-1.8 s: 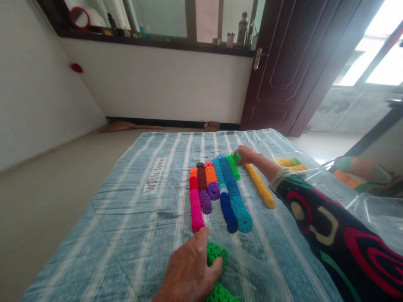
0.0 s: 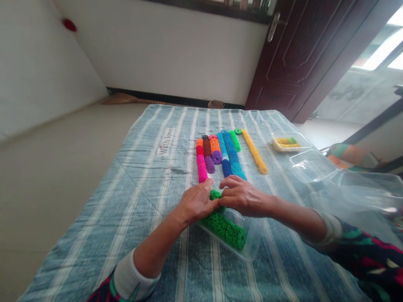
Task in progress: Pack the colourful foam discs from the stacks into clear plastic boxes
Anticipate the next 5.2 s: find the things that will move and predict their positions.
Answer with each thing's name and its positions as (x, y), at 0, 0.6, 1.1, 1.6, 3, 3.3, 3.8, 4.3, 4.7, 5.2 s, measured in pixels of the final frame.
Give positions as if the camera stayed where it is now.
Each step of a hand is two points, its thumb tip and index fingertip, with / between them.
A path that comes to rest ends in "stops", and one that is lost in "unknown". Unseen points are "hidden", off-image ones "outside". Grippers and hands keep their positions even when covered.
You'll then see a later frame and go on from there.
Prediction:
green foam disc: (238, 132) (238, 132) (238, 132) (238, 132) (235, 128) (237, 138) (230, 208) (230, 206) (231, 207) (235, 212)
left hand: (221, 198)/(213, 192) (216, 205)/(216, 190) (219, 204)/(215, 186) (216, 206)/(211, 182) unknown
right hand: (224, 202)/(225, 209) (225, 198)/(222, 204) (224, 194)/(226, 200) (238, 128)/(235, 127) (236, 133)/(232, 129) (238, 144)/(234, 141) (231, 201)/(218, 200) (230, 200)/(221, 200) (230, 198)/(220, 198) (232, 200)/(226, 201)

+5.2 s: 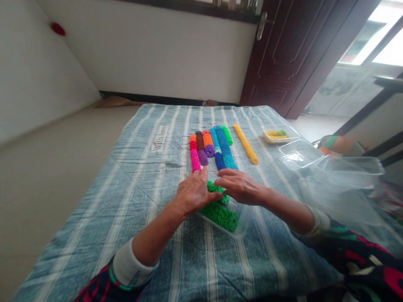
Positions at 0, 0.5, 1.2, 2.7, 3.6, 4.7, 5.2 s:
right hand: (222, 188)/(217, 190) (219, 188)/(216, 190) (245, 174)/(242, 177) (234, 183)/(233, 190) (234, 183)/(233, 190) (236, 183)/(233, 188) (225, 202)/(225, 202)

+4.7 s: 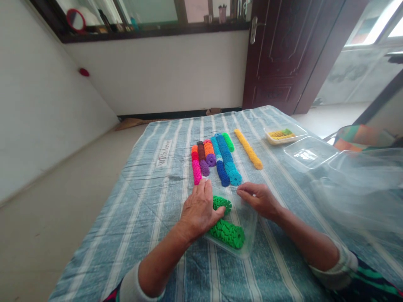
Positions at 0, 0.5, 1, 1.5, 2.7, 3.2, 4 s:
right hand: (238, 192)/(237, 197) (229, 213)/(230, 213) (226, 213)/(229, 215) (227, 214)/(227, 215) (227, 213)/(228, 216) (236, 201)/(232, 204) (239, 187)/(238, 190)

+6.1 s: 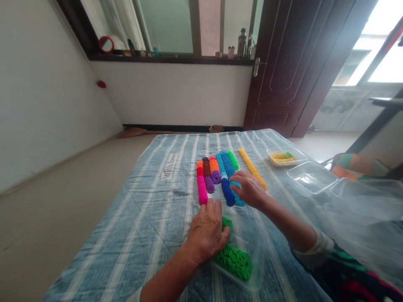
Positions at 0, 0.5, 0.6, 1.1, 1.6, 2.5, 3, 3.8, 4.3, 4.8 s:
right hand: (231, 187)/(229, 184) (216, 180)/(216, 172) (216, 180)/(216, 173) (215, 180)/(216, 171) (215, 180)/(216, 171) (222, 175)/(221, 172) (235, 185)/(234, 190) (238, 189)/(236, 194) (236, 191)/(234, 195) (235, 192)/(233, 196)

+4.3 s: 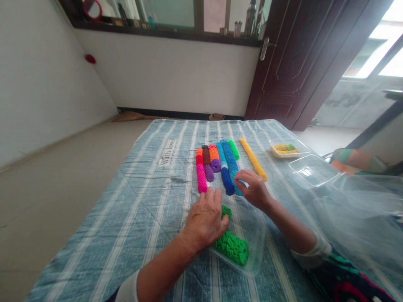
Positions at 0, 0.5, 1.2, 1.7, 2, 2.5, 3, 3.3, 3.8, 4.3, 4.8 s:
small bunch of purple foam discs: (216, 165) (216, 165) (216, 165) (216, 165) (215, 166) (216, 166) (215, 166) (215, 166) (216, 167) (232, 192) (234, 218)
right hand: (236, 180)/(234, 184) (234, 182)/(232, 186) (235, 179)/(232, 181) (220, 169)/(216, 162) (216, 170)/(213, 163) (216, 170)/(214, 163) (216, 169)/(214, 161) (217, 169)/(214, 161) (217, 171)/(215, 165) (232, 196)/(232, 191) (237, 220)/(234, 217)

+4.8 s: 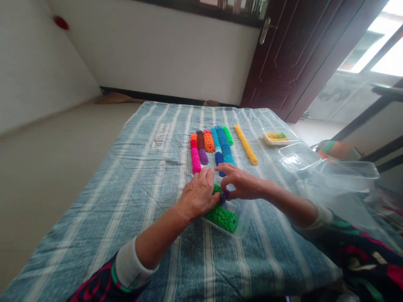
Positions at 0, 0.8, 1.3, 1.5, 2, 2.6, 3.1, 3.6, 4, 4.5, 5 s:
right hand: (227, 198)/(224, 195) (225, 196)/(221, 194) (224, 192)/(218, 187) (221, 168)/(219, 165) (233, 210)/(230, 202) (235, 205)/(234, 204) (226, 191)/(228, 198) (223, 192)/(225, 197) (225, 162)/(225, 165) (207, 142)/(205, 137) (204, 148)/(203, 135)

